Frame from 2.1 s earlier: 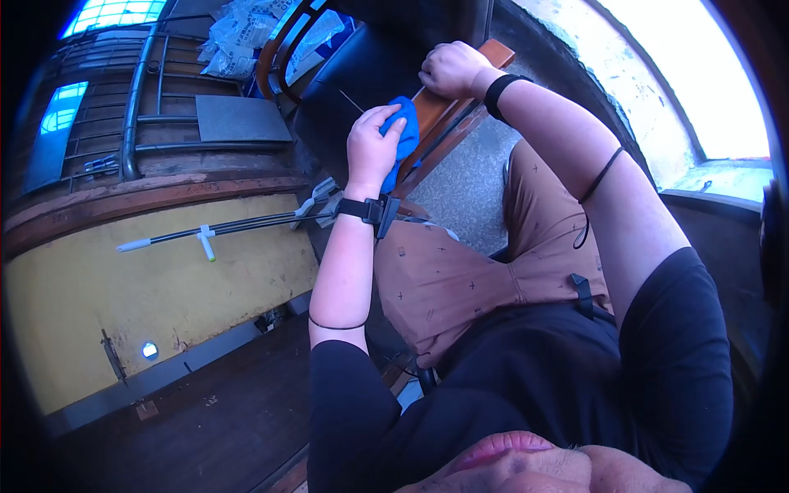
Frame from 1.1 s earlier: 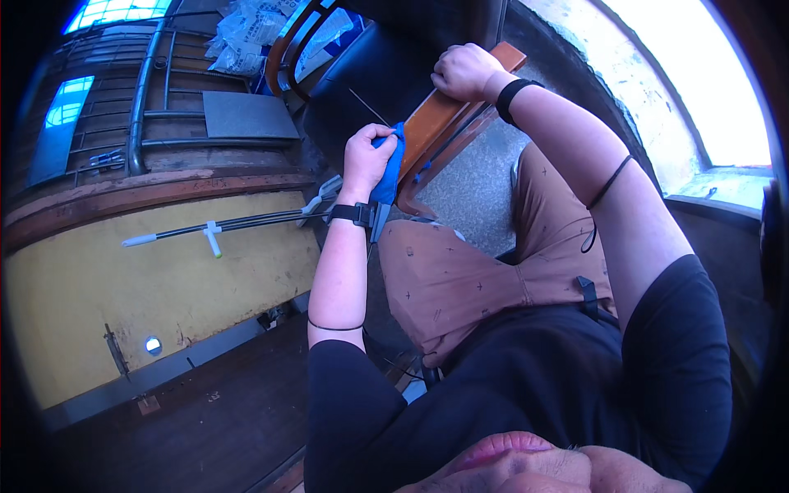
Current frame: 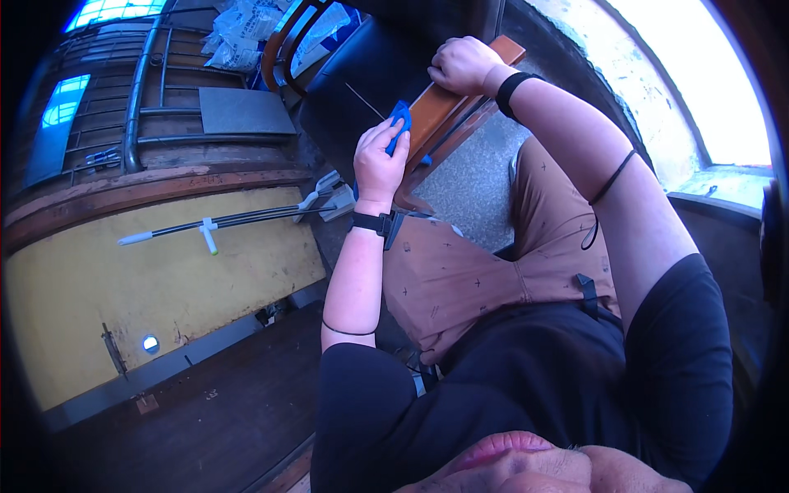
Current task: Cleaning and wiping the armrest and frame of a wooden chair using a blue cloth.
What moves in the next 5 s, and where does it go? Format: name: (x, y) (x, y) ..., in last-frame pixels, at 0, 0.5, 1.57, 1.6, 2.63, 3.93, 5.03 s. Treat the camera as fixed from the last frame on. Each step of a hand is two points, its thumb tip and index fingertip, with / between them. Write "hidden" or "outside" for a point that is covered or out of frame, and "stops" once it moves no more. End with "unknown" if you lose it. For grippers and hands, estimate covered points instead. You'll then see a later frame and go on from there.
blue cloth: (397, 128) (387, 137) (388, 125) (388, 125) (377, 151) (378, 149) (371, 158)
left hand: (408, 133)/(401, 120) (391, 131)/(389, 127) (403, 141)/(404, 133) (404, 139)/(405, 131) (433, 125)/(433, 117) (440, 124)/(437, 125) (429, 120)/(423, 121)

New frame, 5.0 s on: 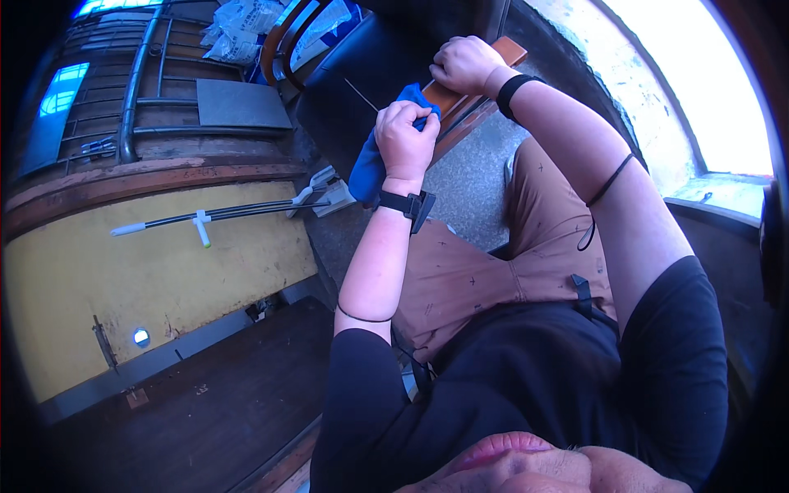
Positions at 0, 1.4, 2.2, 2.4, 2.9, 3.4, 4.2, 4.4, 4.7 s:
blue cloth: (372, 150) (405, 127) (408, 126) (403, 127) (403, 139) stops
left hand: (432, 116)/(426, 116) (409, 117)/(402, 110) (407, 110)/(406, 104) (406, 122)/(402, 111) stops

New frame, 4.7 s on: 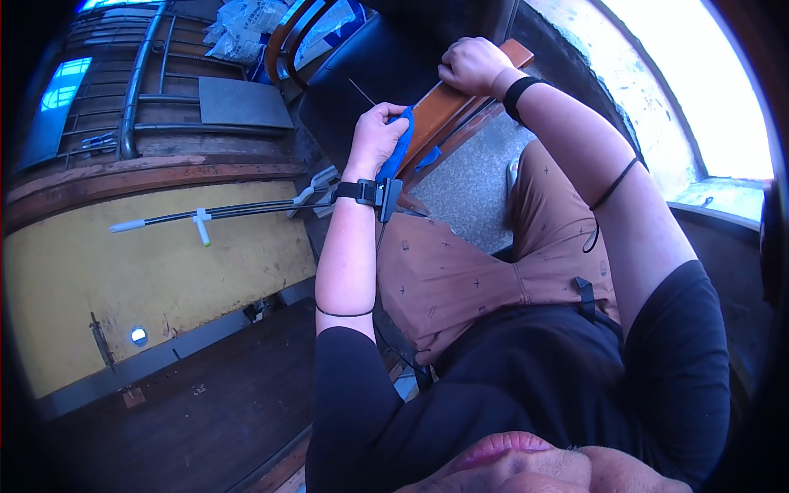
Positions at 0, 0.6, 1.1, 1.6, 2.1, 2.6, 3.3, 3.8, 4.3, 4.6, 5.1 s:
blue cloth: (401, 142) (402, 141) (399, 140) (401, 138) (397, 139) (400, 138) (421, 110) (415, 125) (424, 117) (408, 127) (430, 103)
left hand: (409, 120)/(405, 112) (411, 113)/(407, 111) (409, 111)/(406, 111) (410, 110)/(407, 110) (410, 109)/(409, 112) (412, 106)/(408, 111) (423, 103)/(413, 94) (424, 146)/(422, 133) (441, 122)/(416, 97) (423, 129)/(399, 113) (446, 102)/(424, 94)

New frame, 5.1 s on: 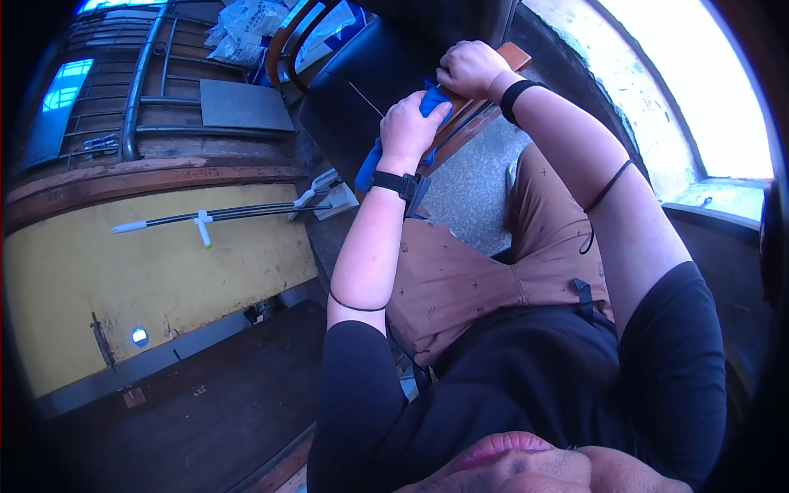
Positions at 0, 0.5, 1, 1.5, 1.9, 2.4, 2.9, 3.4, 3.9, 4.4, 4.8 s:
blue cloth: (430, 106) (411, 142) (396, 142) (403, 130) (397, 142) (401, 136) (405, 144) (407, 146) (399, 116) (391, 151) (325, 144)
left hand: (446, 105)/(425, 97) (416, 154)/(404, 128) (413, 152)/(389, 126) (418, 133)/(402, 123) (412, 143)/(394, 125) (412, 140)/(400, 123) (420, 129)/(404, 119) (423, 130)/(405, 118) (401, 105)/(403, 113) (362, 149)/(368, 154) (309, 130)/(300, 123)

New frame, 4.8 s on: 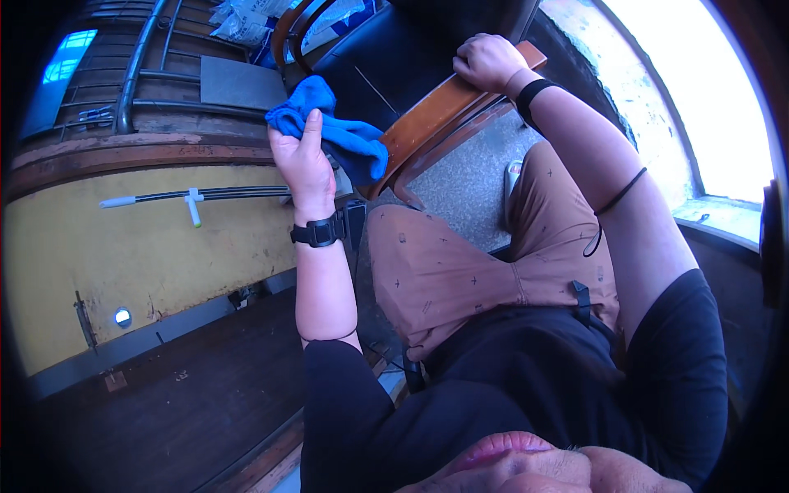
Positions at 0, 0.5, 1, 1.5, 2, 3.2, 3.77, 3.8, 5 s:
blue cloth: (330, 124) (414, 120) (400, 114) (411, 111) (394, 121) (406, 114) (395, 117) (393, 118) (389, 120)
left hand: (316, 108)/(306, 101) (424, 123)/(410, 112) (418, 116)/(402, 102) (424, 117)/(410, 116) (404, 123)/(404, 111) (422, 118)/(408, 114) (413, 120)/(397, 113) (411, 122)/(394, 114) (404, 121)/(394, 121)

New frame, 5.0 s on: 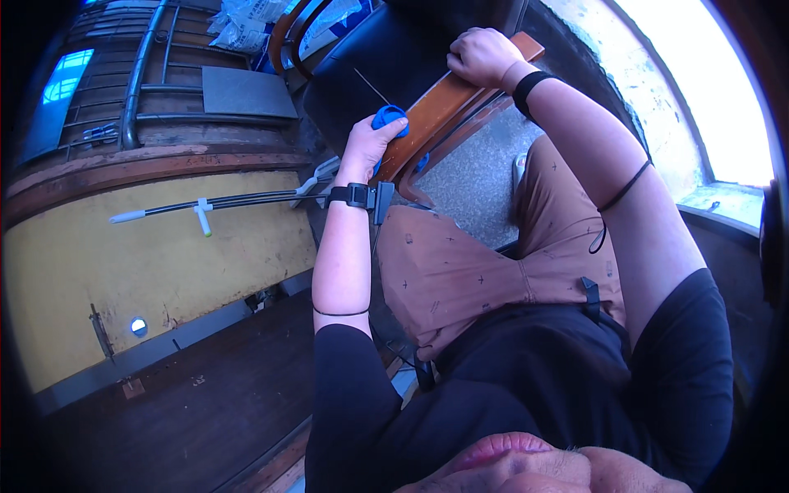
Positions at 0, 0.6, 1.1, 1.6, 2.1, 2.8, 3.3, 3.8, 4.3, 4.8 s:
blue cloth: (390, 121) (385, 123) (388, 121) (395, 112) (372, 149) (378, 145) (379, 147) (376, 149) (382, 144) (383, 145)
left hand: (404, 120)/(395, 121) (399, 122)/(393, 122) (404, 116)/(397, 119) (406, 112)/(399, 112) (389, 147)/(379, 137) (395, 148)/(385, 136) (396, 146)/(385, 138) (388, 152)/(387, 133) (397, 148)/(390, 134) (395, 148)/(391, 135)

